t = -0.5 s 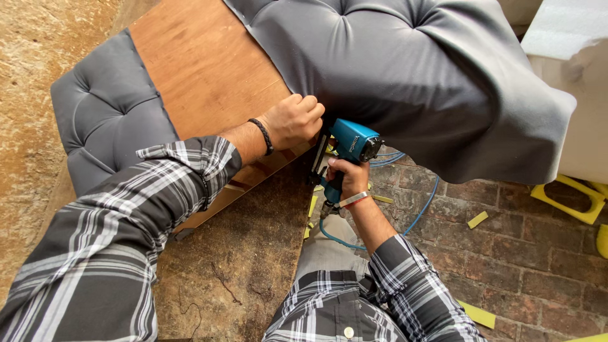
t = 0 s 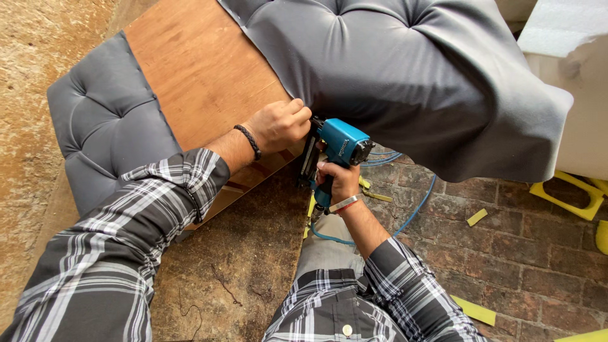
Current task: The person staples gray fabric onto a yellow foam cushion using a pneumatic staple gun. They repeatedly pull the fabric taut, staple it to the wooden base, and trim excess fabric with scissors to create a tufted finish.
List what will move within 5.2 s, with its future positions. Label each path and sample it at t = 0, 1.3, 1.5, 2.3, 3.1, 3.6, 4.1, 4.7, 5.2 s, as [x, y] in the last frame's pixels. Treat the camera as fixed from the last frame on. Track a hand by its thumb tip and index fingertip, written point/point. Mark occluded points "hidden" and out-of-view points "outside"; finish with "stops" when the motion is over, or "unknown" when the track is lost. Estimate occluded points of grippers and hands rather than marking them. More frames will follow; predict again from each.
blue pneumatic staple gun: [335, 154] [351, 137] [342, 123] [376, 156] [356, 147] [528, 115] outside [370, 10] [192, 120]
wooden panel with gray tufted cushions: [214, 81] [214, 81] [214, 81] [214, 81] [214, 81] [214, 81] [188, 72] [150, 129] [144, 145]
loose gray upholstery fabric: [413, 76] [393, 63] [394, 62] [388, 65] [386, 59] [359, 38] [323, 40] [288, 177] [284, 195]
left hand: [302, 127]/[297, 127] [314, 120]/[317, 121] [316, 122]/[316, 123] [310, 117]/[309, 122] [282, 112]/[291, 110] [298, 98]/[305, 92] [469, 72]/[461, 72] [416, 292]/[404, 312] [295, 201]/[252, 198]
right hand: [322, 165]/[320, 149] [348, 163]/[358, 165] [344, 151]/[352, 155] [367, 183]/[374, 156] [352, 174]/[358, 164] [529, 158]/[536, 142] [536, 4]/[554, 1] [400, 31]/[362, 22] [217, 132]/[173, 130]

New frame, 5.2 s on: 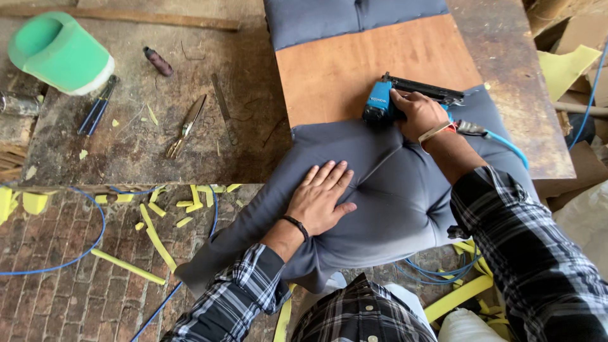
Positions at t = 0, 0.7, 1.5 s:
loose gray upholstery fabric: [356, 195] [379, 187] [379, 189]
left hand: [355, 208]/[349, 171] [351, 192]/[339, 157] [348, 173]/[340, 148]
right hand: [397, 124]/[391, 88] [348, 201]/[346, 158] [346, 183]/[346, 139]

